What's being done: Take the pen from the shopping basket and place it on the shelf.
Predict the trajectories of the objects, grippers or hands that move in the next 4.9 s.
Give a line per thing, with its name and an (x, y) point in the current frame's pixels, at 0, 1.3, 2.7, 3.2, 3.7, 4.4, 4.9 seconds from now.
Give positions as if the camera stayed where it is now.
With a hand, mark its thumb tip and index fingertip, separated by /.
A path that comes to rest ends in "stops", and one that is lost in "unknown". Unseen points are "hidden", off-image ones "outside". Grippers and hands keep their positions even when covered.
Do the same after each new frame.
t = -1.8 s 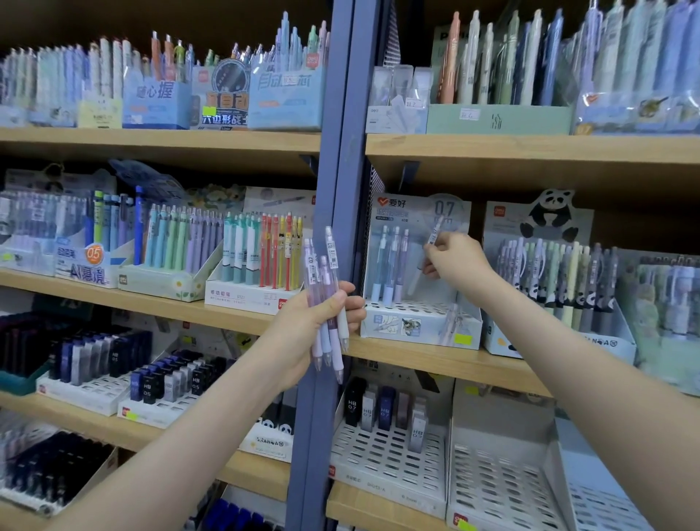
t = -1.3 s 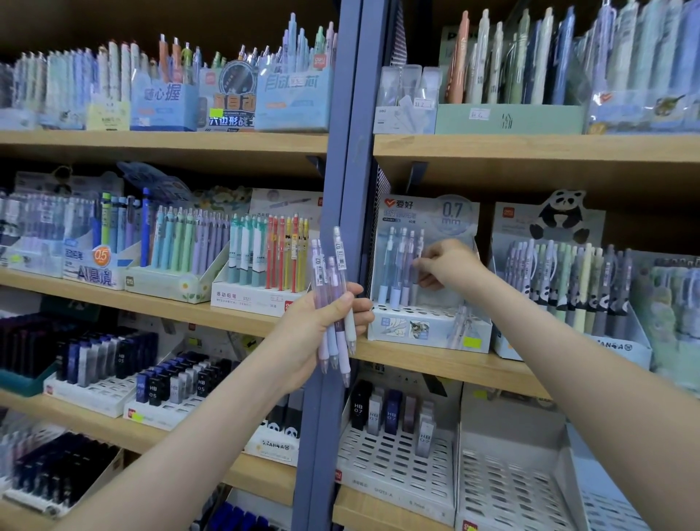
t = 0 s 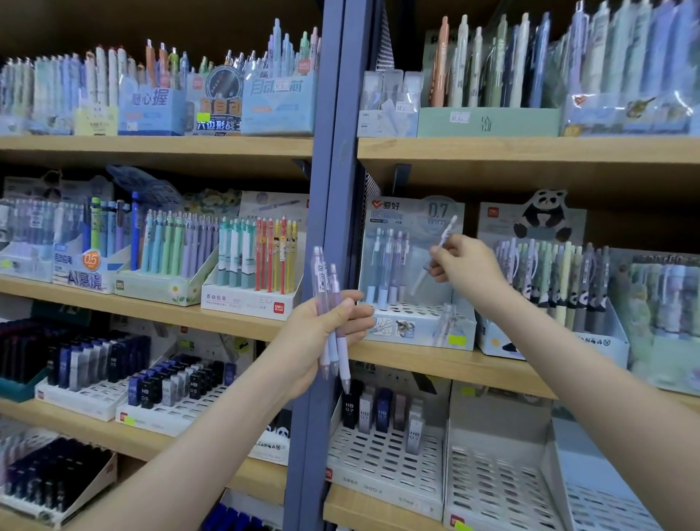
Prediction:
bunch of pastel pens: (331, 314) (352, 323) (323, 314) (328, 322) hidden hidden hidden
lilac pen: hidden (367, 333) (403, 268) (396, 274) hidden hidden hidden
light blue pen: hidden hidden hidden (324, 322) (411, 257) (386, 270) hidden
lilac pen: hidden hidden hidden (334, 322) (320, 314) (324, 316) (359, 298)
left hand: (353, 299)/(363, 294) (381, 316)/(400, 315) (349, 306)/(365, 307) (355, 312)/(372, 319) (351, 308)/(363, 316) (334, 304)/(338, 313) (358, 306)/(369, 310)
right hand: (434, 246)/(429, 251) (363, 284)/(373, 302) (394, 263)/(403, 273) (382, 262)/(393, 264) (414, 242)/(405, 248) (380, 262)/(390, 271) (355, 295)/(365, 301)

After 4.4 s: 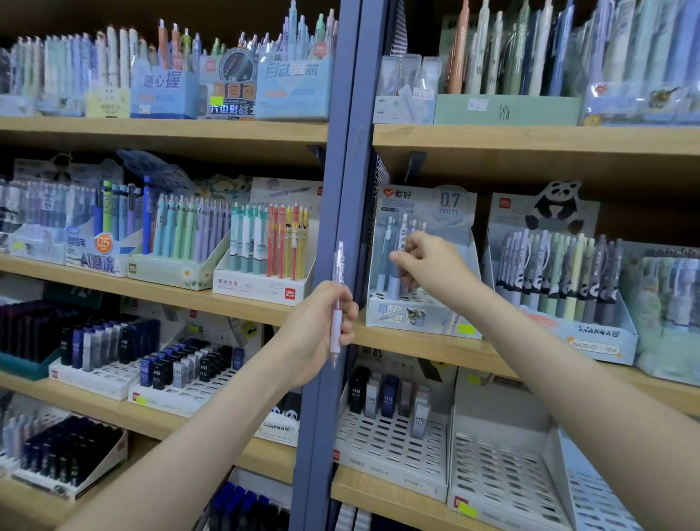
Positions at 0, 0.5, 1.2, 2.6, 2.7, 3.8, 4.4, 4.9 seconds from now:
lilac pen: (337, 302) (371, 284) (449, 244) hidden hidden hidden hidden hidden
left hand: (347, 290)/(351, 299) (371, 293)/(381, 296) (382, 325)/(390, 304) (392, 324)/(385, 307) (392, 324)/(385, 306) (379, 322)/(382, 290) outside outside
right hand: (392, 250)/(402, 259) (368, 281)/(378, 287) (456, 226)/(454, 223) (394, 217)/(386, 203) (394, 220)/(382, 204) (429, 252)/(415, 204) outside outside

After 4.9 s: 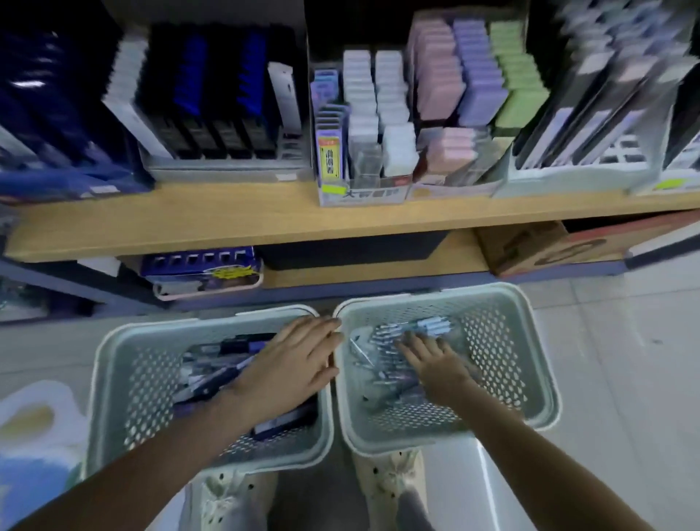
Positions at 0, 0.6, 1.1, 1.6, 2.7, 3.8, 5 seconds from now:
bunch of lilac and white pens: hidden hidden hidden (407, 319) (446, 333) (407, 342) hidden
left hand: (337, 365)/(335, 335) (353, 364)/(345, 333) (351, 365)/(348, 336) (386, 357)/(370, 308) (429, 360)/(410, 360) (407, 330)/(412, 321) (325, 434)/(325, 494)
right hand: (414, 388)/(401, 336) (417, 373)/(409, 346) (408, 364)/(398, 340) (395, 344)/(395, 329) (429, 327)/(428, 329) (391, 345)/(378, 336) unknown

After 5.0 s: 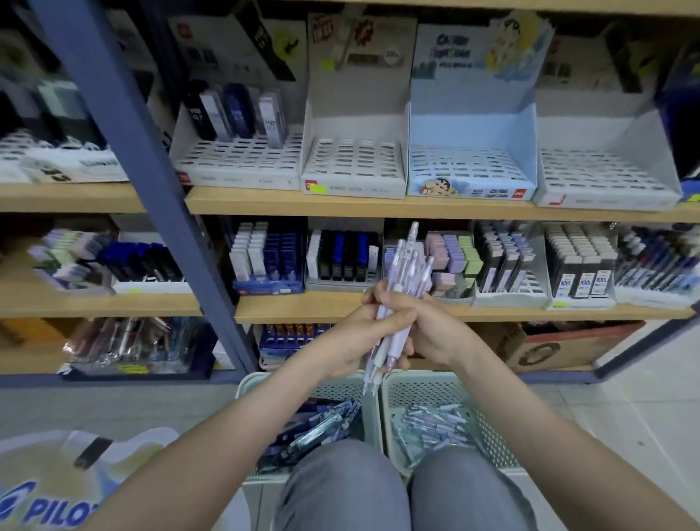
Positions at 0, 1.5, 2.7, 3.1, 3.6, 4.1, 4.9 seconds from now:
bunch of lilac and white pens: (397, 303) outside outside outside outside outside outside
left hand: (417, 313)/(415, 331) outside outside outside outside outside outside
right hand: (370, 290)/(362, 302) outside outside outside outside outside outside

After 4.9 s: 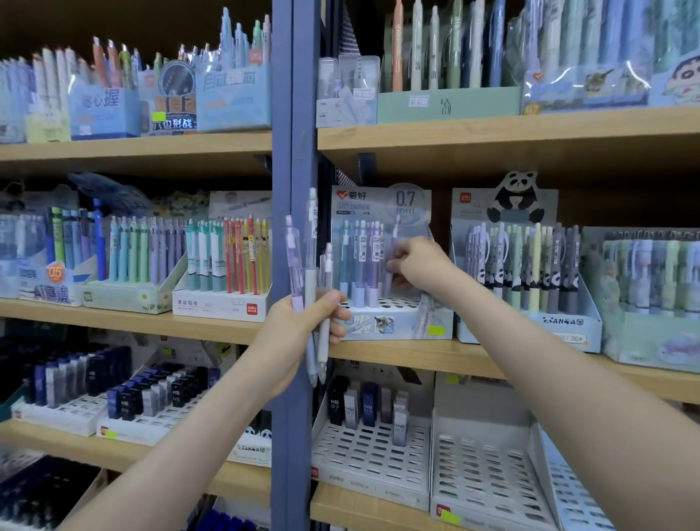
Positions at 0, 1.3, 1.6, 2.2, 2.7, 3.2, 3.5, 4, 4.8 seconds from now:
bunch of lilac and white pens: (311, 290) (333, 349) (334, 331) (303, 301) (312, 300) (305, 305) (327, 314) (302, 303) (304, 306)
white pen: (311, 252) (369, 317) (370, 303) (422, 238) (386, 257) hidden hidden hidden hidden
white pen: hidden hidden hidden (320, 307) (330, 305) (324, 311) (348, 321) (401, 256) (383, 265)
left hand: (338, 293)/(345, 298) (366, 342)/(373, 371) (359, 321)/(367, 351) (329, 286)/(342, 295) (336, 284)/(351, 291) (329, 293)/(347, 298) (357, 305)/(372, 311) (327, 285)/(341, 295) (326, 299)/(346, 292)
right hand: (390, 262)/(391, 266) (361, 287)/(351, 293) (370, 266)/(360, 284) (414, 244)/(410, 239) (377, 259)/(383, 264) (384, 257)/(391, 252) (343, 286)/(354, 305) (402, 240)/(398, 248) (380, 269)/(385, 258)

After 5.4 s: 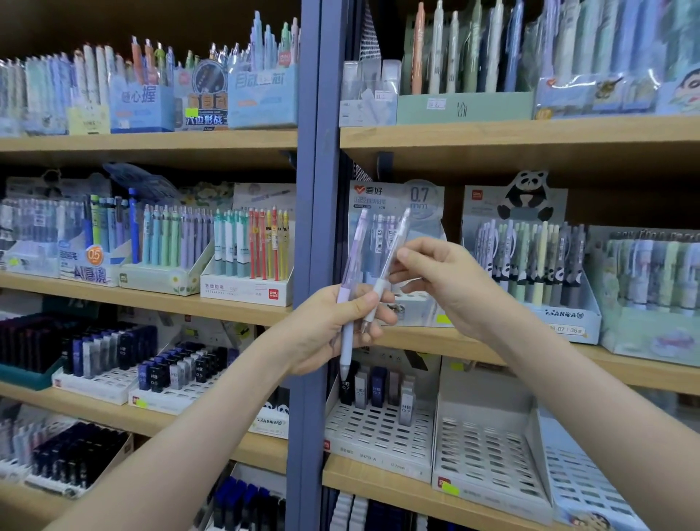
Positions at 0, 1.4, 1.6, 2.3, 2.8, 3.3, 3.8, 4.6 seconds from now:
white pen: (386, 268) (401, 255) hidden hidden hidden hidden hidden hidden
light blue pen: hidden (327, 283) (368, 271) (438, 271) (443, 248) (427, 243) (409, 249) hidden
lilac pen: (350, 274) (312, 274) (351, 271) (375, 276) (366, 270) (342, 261) (333, 263) (413, 232)
left hand: (379, 295)/(394, 300) (335, 274)/(352, 274) (368, 283)/(377, 301) (398, 297)/(414, 294) (393, 290)/(404, 288) (367, 275)/(380, 277) (360, 276)/(371, 280) (398, 279)/(390, 280)
right hand: (398, 254)/(389, 261) (393, 263)/(405, 259) (375, 279)/(373, 282) (462, 245)/(448, 252) (443, 239)/(436, 241) (424, 240)/(421, 239) (403, 256)/(402, 254) (409, 227)/(404, 236)

